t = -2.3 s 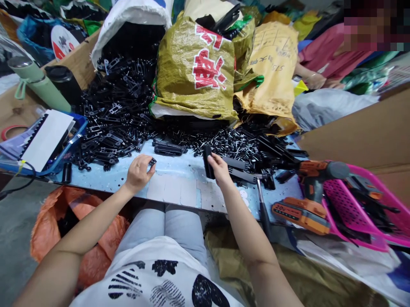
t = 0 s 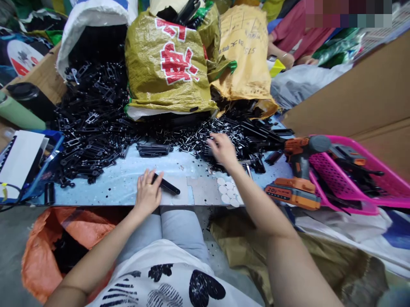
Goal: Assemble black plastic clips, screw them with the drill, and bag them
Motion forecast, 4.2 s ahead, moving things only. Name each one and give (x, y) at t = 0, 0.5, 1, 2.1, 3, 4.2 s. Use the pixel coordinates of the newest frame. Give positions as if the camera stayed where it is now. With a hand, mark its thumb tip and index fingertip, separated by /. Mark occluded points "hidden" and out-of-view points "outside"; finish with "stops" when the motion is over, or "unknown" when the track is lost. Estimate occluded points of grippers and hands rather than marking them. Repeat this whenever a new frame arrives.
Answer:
long black plastic clip arm: hidden hidden (178, 173) (176, 193) (195, 190) (188, 191)
left hand: (161, 186)/(164, 173) (162, 186)/(167, 181) (157, 164)/(165, 162) (176, 200)/(171, 185) unknown
right hand: (208, 142)/(209, 135) (238, 105)/(242, 114) (210, 174)/(206, 167) (184, 195)/(187, 191) (186, 157)/(184, 154) (185, 185)/(182, 184)

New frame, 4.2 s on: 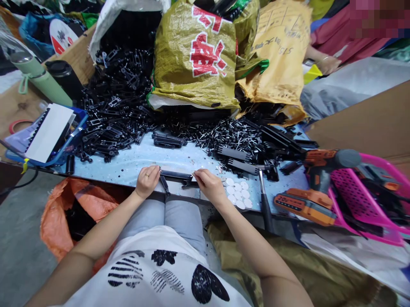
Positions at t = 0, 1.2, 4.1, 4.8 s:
ribbed black plastic clip plate: (176, 176) (180, 178) (167, 183) (168, 178)
long black plastic clip arm: (195, 184) (201, 183) (184, 183) (180, 181)
left hand: (159, 173)/(160, 169) (185, 188)/(185, 175) (172, 189)/(169, 179) (170, 188)/(171, 174)
right hand: (196, 176)/(192, 175) (192, 186)/(190, 174) (176, 190)/(169, 180) (180, 185)/(176, 176)

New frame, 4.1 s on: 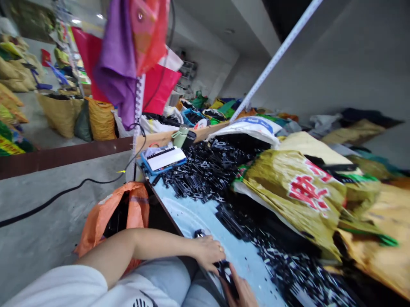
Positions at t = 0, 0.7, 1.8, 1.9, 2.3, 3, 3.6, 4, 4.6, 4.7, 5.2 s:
ribbed black plastic clip plate: (220, 263) (214, 257) outside outside (231, 228) (227, 227) stops
long black plastic clip arm: (229, 281) (231, 273) outside outside hidden hidden hidden hidden hidden hidden hidden
ribbed black plastic clip plate: outside outside outside outside (308, 301) (242, 268) (249, 268) (263, 276) (271, 264) (271, 262) (282, 265)
small black plastic link: hidden hidden hidden hidden hidden (221, 208) (232, 248) (242, 255) (250, 254) (250, 253) hidden
right hand: (226, 281)/(232, 264) (230, 280)/(228, 264) outside/(217, 282) (252, 293)/(233, 263) (305, 301)/(310, 293) (237, 272)/(230, 258) (247, 261)/(239, 246) (257, 266)/(252, 247) (249, 264)/(254, 247) (248, 263)/(254, 247) (257, 267)/(267, 251)

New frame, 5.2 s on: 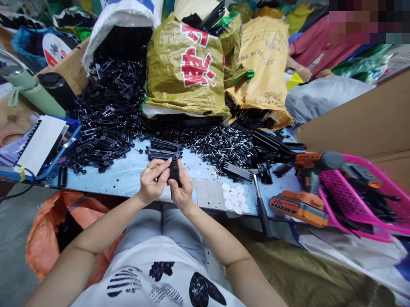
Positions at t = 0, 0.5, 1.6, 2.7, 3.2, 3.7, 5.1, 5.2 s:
ribbed black plastic clip plate: (174, 171) (175, 168) (169, 180) (179, 177) (178, 178) (176, 179) (171, 186) (170, 186)
long black plastic clip arm: hidden hidden hidden hidden hidden (268, 115) (185, 194) (184, 195)
left hand: (166, 170)/(172, 158) (170, 166)/(177, 158) (159, 178)/(155, 167) (173, 186)/(179, 173) (171, 183)/(178, 174) (170, 185)/(177, 175) (187, 202)/(184, 185) (187, 202)/(183, 185)
right hand: (172, 180)/(177, 158) (171, 177)/(180, 157) (225, 169)/(225, 158) unknown

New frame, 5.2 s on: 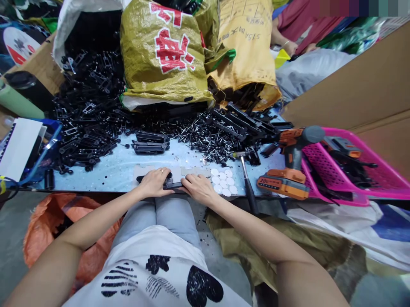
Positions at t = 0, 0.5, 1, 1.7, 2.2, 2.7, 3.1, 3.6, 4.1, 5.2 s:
ribbed black plastic clip plate: (159, 178) (158, 176) (157, 175) (159, 176) (163, 176) (166, 175) (178, 245) (151, 157) (148, 159) (148, 159)
long black plastic clip arm: (175, 185) (176, 179) (186, 178) (181, 180) (179, 180) (177, 180) (195, 243) hidden hidden hidden
small black plastic link: hidden hidden hidden hidden hidden hidden hidden hidden (101, 146) (152, 170)
left hand: (175, 192)/(171, 175) (174, 185)/(171, 173) (131, 157)/(130, 155) (141, 174)/(144, 169) (155, 184)/(159, 175) (165, 179)/(160, 173) (142, 247)/(171, 224) (160, 166)/(160, 156) (110, 149)/(110, 148) (155, 173)/(157, 162)
right hand: (180, 187)/(185, 183) (181, 181)/(184, 176) (190, 151)/(188, 151) (174, 169)/(175, 170) (174, 182)/(169, 175) (178, 182)/(186, 175) (160, 232)/(156, 217) (172, 115)/(170, 107) (164, 160)/(169, 155) (164, 171)/(159, 157)

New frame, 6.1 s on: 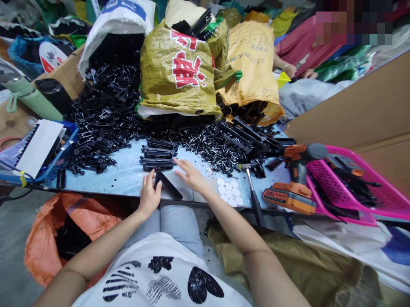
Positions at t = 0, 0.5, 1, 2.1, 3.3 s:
ribbed black plastic clip plate: (168, 185) (166, 183) (162, 184) (158, 184) (167, 180)
long black plastic clip arm: hidden (215, 135) (180, 189) (176, 187) (191, 185)
left hand: (160, 181)/(158, 168) (164, 183)/(169, 177) (178, 196)/(175, 180) (175, 191)/(172, 179) (177, 134)/(176, 134)
right hand: (180, 168)/(178, 156) (218, 145)/(215, 141) (184, 193)/(188, 189) (182, 186)/(186, 185) (194, 168)/(193, 164)

